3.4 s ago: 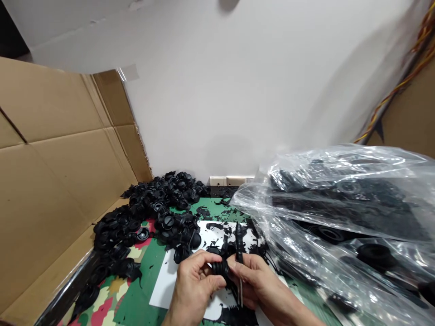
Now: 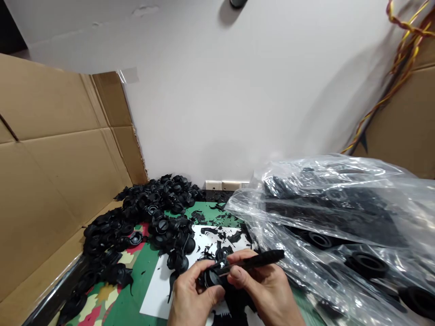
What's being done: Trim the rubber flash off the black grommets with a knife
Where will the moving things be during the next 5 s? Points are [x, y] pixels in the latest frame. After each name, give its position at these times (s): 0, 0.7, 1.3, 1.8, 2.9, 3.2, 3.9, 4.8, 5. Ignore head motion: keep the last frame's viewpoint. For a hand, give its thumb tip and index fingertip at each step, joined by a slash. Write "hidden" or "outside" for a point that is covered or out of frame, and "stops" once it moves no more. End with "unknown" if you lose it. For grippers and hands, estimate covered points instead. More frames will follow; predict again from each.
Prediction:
black-handled trimming knife: [257, 261] [265, 268] [253, 263] [254, 252] [232, 278] [266, 242] [240, 273] [227, 265] [234, 265]
black rubber grommet: [213, 277] [204, 287] [211, 283] [207, 286] [216, 283] [207, 281] [214, 281] [213, 271] [215, 271]
left hand: [218, 289]/[217, 265] [217, 288]/[202, 272] [221, 289]/[205, 276] [216, 285]/[203, 268] [227, 292]/[222, 282] [219, 285]/[208, 274] [218, 285]/[206, 256] [213, 278]/[214, 263] [219, 280]/[218, 269]
right hand: [231, 265]/[229, 260] [240, 263]/[236, 268] [224, 270]/[224, 271] [237, 254]/[237, 264] [222, 268]/[232, 285] [247, 245]/[252, 259] [224, 268]/[228, 283] [224, 274]/[218, 273] [225, 272]/[218, 269]

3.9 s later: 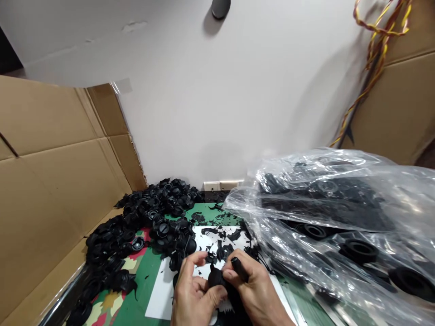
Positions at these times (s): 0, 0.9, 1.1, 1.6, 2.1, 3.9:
black-handled trimming knife: [240, 270] [228, 263] [234, 262] [222, 291] [248, 247] [249, 247]
black rubber grommet: [216, 280] [215, 270] [217, 270] [212, 277] [202, 270] hidden
left hand: [220, 283]/[207, 256] [215, 278]/[215, 262] [221, 278]/[219, 268] [217, 287]/[220, 275] [205, 268]/[198, 261] unknown
right hand: [225, 266]/[229, 281] [226, 273]/[220, 272] [226, 270]/[220, 268] [235, 290]/[224, 286] [251, 253]/[251, 255] [239, 244]/[238, 250]

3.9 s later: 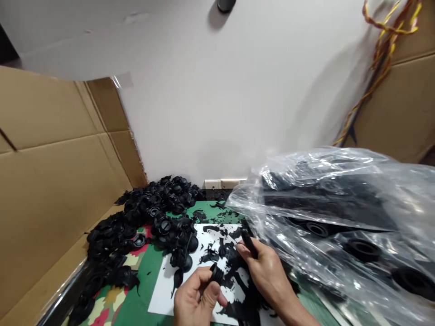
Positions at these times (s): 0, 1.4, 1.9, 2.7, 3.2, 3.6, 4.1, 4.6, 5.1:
black-handled trimming knife: [249, 243] [239, 265] [255, 245] [260, 241] [238, 266] [241, 254] [240, 254] [263, 256] [255, 255]
right hand: [239, 240]/[238, 246] [222, 265]/[224, 277] [241, 243]/[233, 245] [246, 238]/[232, 247] [217, 272]/[220, 280] [224, 257]/[226, 273] [222, 256]/[225, 273] [240, 251]/[230, 247] [233, 261]/[231, 254]

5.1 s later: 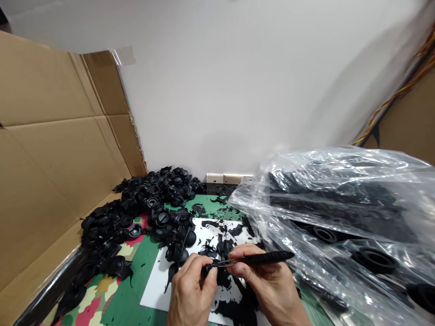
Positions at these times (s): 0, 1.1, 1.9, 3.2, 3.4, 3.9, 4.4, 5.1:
black-handled trimming knife: [260, 259] [264, 248] [254, 290] [242, 263] [241, 257] [243, 247] [238, 247] [269, 241]
black rubber grommet: [210, 270] [213, 270] [213, 276] [219, 262] [219, 265] [220, 265] [218, 266] [215, 270]
left hand: [211, 268]/[215, 269] [211, 268]/[215, 265] [218, 273]/[222, 274] [213, 253]/[216, 260] [217, 279]/[219, 250] [220, 272]/[219, 258] [222, 271]/[222, 263] [218, 269]/[217, 274]
right hand: [234, 263]/[233, 255] [241, 249]/[239, 247] [230, 272]/[226, 281] [225, 262]/[229, 278] [222, 262]/[230, 273] [228, 251]/[237, 269] [225, 251]/[236, 270] [252, 247]/[240, 240]

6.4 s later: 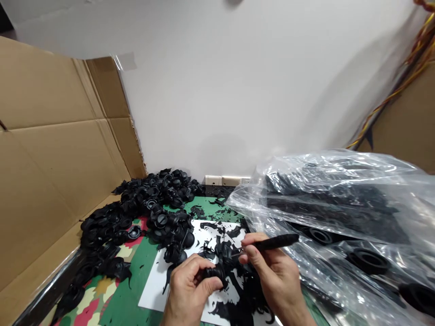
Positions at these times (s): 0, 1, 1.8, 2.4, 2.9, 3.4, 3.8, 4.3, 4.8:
black-handled trimming knife: [268, 244] [234, 255] [336, 249] [220, 316] [220, 201] [210, 238] [242, 227] [241, 239] [270, 228]
strip of untrimmed black grommets: [178, 244] [178, 244] [178, 244] [178, 244] [177, 245] [173, 239] [212, 248] [213, 280] [216, 279]
pile of black rubber scraps: [245, 287] [245, 287] [245, 287] [229, 255] [221, 220] [226, 220] stops
left hand: [217, 276]/[217, 276] [217, 278]/[216, 264] [228, 278]/[237, 275] [228, 239]/[229, 220] [171, 243]/[169, 251] [162, 229]/[156, 234] [183, 240]/[182, 240] [166, 256]/[169, 248] [246, 274]/[253, 266]
right hand: [247, 243]/[244, 244] [224, 259]/[223, 262] [331, 251]/[322, 237] [230, 314]/[227, 322] [216, 208]/[218, 201] [209, 248]/[211, 256] [229, 233]/[224, 235] [231, 243]/[232, 249] [259, 234]/[242, 227]

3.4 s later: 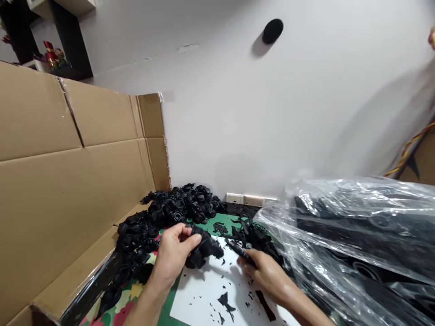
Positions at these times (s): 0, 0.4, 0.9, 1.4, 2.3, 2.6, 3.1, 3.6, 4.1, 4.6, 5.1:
black-handled trimming knife: [241, 253] [276, 244] [276, 256] [311, 245] [305, 256] [303, 259] [289, 265] [294, 244] [260, 262] [277, 248] [251, 267]
strip of untrimmed black grommets: [203, 248] [242, 264] [244, 300] [248, 299] [262, 279] [252, 288] [251, 290] [251, 299] [248, 291] [256, 300] [249, 307]
left hand: [198, 235]/[192, 238] [222, 246]/[220, 247] [199, 263]/[202, 255] [285, 294]/[291, 287] [254, 232]/[246, 253] [245, 253]/[236, 266] [244, 260]/[235, 274] [231, 258]/[224, 270] [256, 268]/[242, 274] [256, 277]/[243, 277] [248, 281]/[248, 292]
right hand: [240, 262]/[242, 272] [263, 248]/[256, 251] [266, 259]/[265, 266] [300, 247]/[278, 242] unknown

